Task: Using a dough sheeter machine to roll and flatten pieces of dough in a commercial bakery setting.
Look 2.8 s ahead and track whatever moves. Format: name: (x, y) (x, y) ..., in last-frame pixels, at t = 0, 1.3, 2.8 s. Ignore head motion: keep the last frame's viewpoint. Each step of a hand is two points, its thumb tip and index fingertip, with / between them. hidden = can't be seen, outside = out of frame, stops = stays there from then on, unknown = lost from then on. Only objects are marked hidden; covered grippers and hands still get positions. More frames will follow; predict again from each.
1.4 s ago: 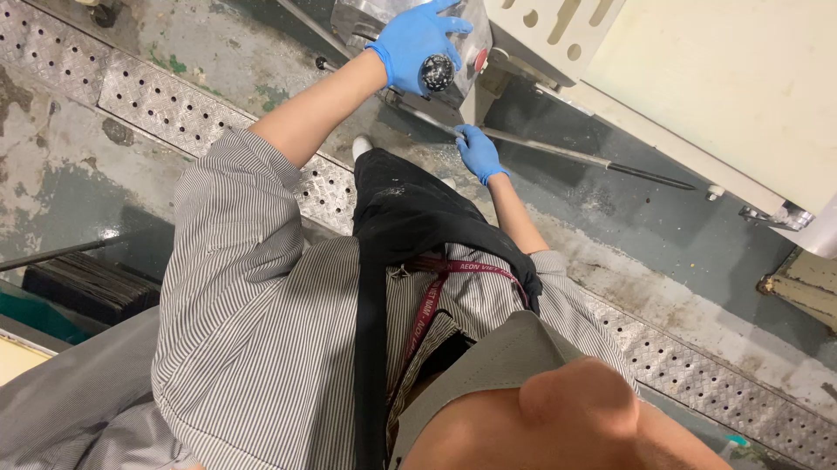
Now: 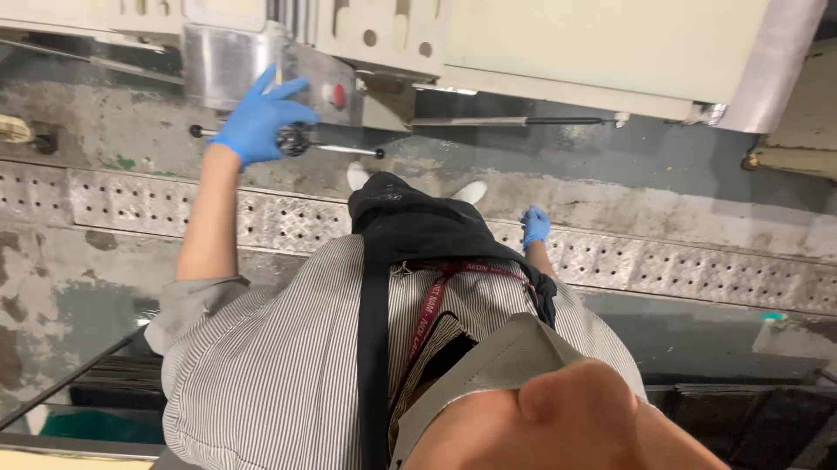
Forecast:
pale yellow dough slab: hidden (356, 48) (496, 3)
thickness lever with large black ball knob: (293, 138) (149, 215) (149, 215)
double-ended metal control bar with small black knobs: (298, 144) (298, 144) (167, 159)
left hand: (296, 140)/(306, 125) (464, 97)/(468, 66) (250, 151)/(268, 151)
right hand: (530, 201)/(527, 199) (527, 34)/outside outside

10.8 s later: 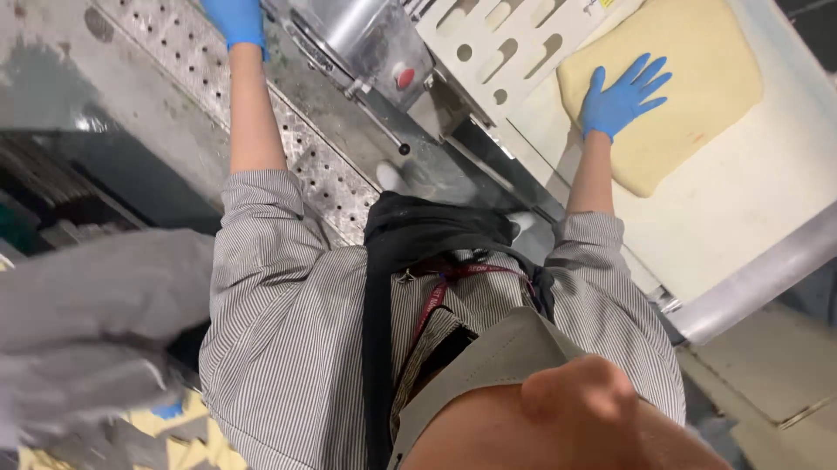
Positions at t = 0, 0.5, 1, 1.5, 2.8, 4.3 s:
pale yellow dough slab: (667, 91) (617, 140) hidden hidden hidden hidden
double-ended metal control bar with small black knobs: (347, 91) (347, 91) (380, 98) (385, 90) (378, 76) (371, 76)
right hand: (596, 67)/(648, 55) (504, 114)/(531, 105) (547, 121)/(547, 117) (465, 130)/(462, 140) (432, 135)/(439, 138) (408, 148)/(441, 121)

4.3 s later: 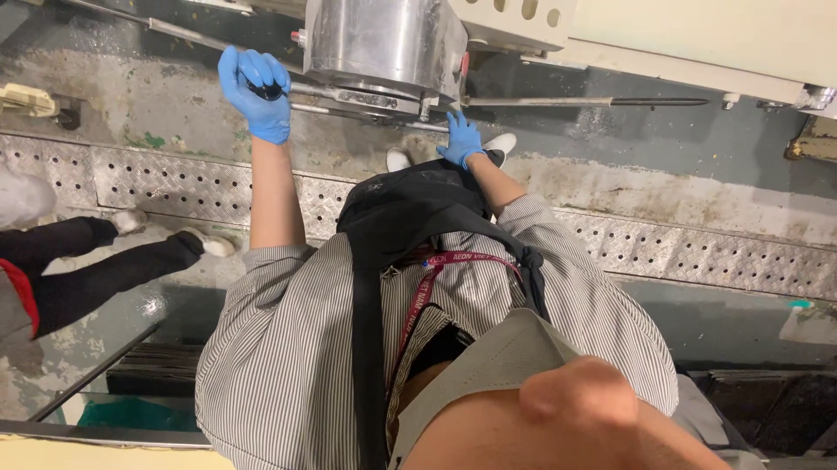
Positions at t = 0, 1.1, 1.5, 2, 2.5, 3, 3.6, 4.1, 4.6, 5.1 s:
thickness lever with large black ball knob: (265, 87) (285, 124) (289, 137) (290, 136) (301, 118) (303, 118) (287, 119) (300, 120) (324, 130) (328, 128)
double-ended metal control bar with small black knobs: (373, 119) (407, 137) (404, 141) (404, 145) (386, 134) (385, 132) (394, 133) (394, 134) (402, 138) (391, 133)
left hand: (228, 51)/(252, 83) (339, 106)/(360, 80) (336, 109)/(360, 91) (335, 107)/(363, 93) (342, 97)/(365, 75) (345, 105)/(381, 76) (331, 99)/(364, 78) (348, 102)/(379, 78) (370, 108)/(396, 94) (360, 110)/(406, 92)
right hand: (438, 150)/(453, 107) (447, 146)/(455, 142) (448, 146)/(454, 145) (445, 152)/(453, 150) (442, 149)/(444, 126) (436, 144)/(445, 119) (430, 142)/(433, 121) (434, 138)/(439, 122) (445, 148)/(455, 141) (443, 144)/(455, 137)

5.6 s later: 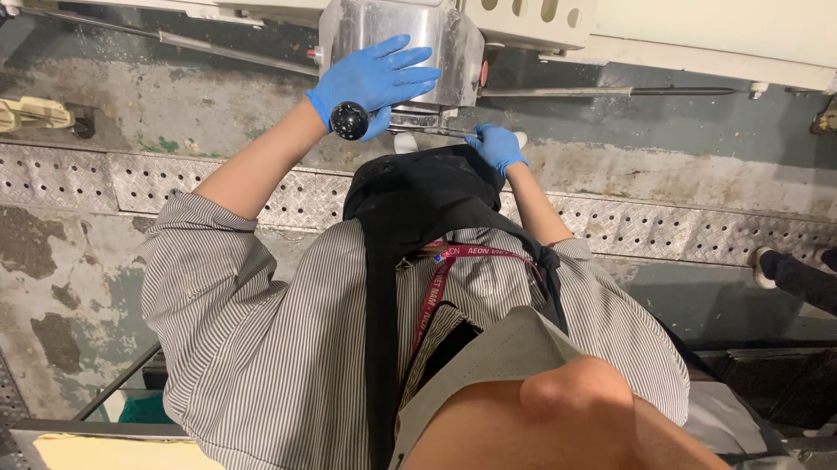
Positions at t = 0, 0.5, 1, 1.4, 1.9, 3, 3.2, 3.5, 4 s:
thickness lever with large black ball knob: (348, 120) (346, 119) (367, 122) (364, 123) (365, 120) (380, 119) (389, 121) stops
double-ended metal control bar with small black knobs: (411, 129) (411, 128) (412, 128) (409, 128) (410, 127) (420, 127) (429, 128) stops
left hand: (377, 98)/(427, 82) (377, 98)/(425, 80) (390, 104)/(431, 84) (399, 120)/(433, 97) (404, 118)/(436, 100) (416, 109)/(444, 94) (424, 116)/(453, 99) (426, 118)/(453, 100) (422, 107)/(452, 97)
right hand: (466, 138)/(475, 135) (465, 136)/(474, 132) (453, 141)/(463, 115) (451, 137)/(461, 114) (451, 135)/(460, 115) (462, 135)/(477, 141) (469, 125)/(478, 135) stops

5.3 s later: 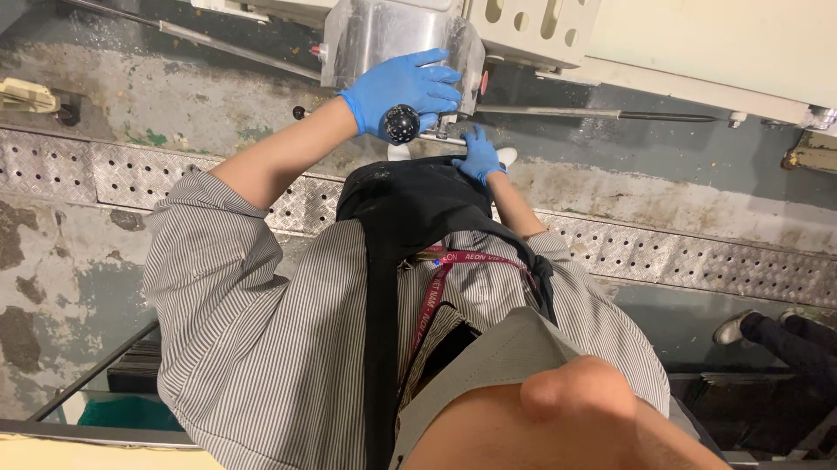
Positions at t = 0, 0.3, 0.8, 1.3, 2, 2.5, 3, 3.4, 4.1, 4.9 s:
thickness lever with large black ball knob: (400, 124) (411, 124) (412, 123) (410, 126) (411, 127) (427, 128) stops
left hand: (428, 117)/(451, 109) (441, 132)/(455, 109) (448, 132)/(457, 112) (443, 133)/(454, 118) (444, 130)/(456, 114) (451, 128)/(454, 120) (450, 135)/(455, 118) (449, 129)/(452, 119) (446, 122)/(450, 119) (443, 124)/(451, 118)
right hand: (453, 152)/(465, 135) (445, 154)/(457, 127) (447, 145)/(457, 128) (447, 146)/(456, 131) (447, 146)/(456, 131) (450, 144)/(467, 145) (452, 152)/(473, 155) (455, 150)/(469, 147) stops

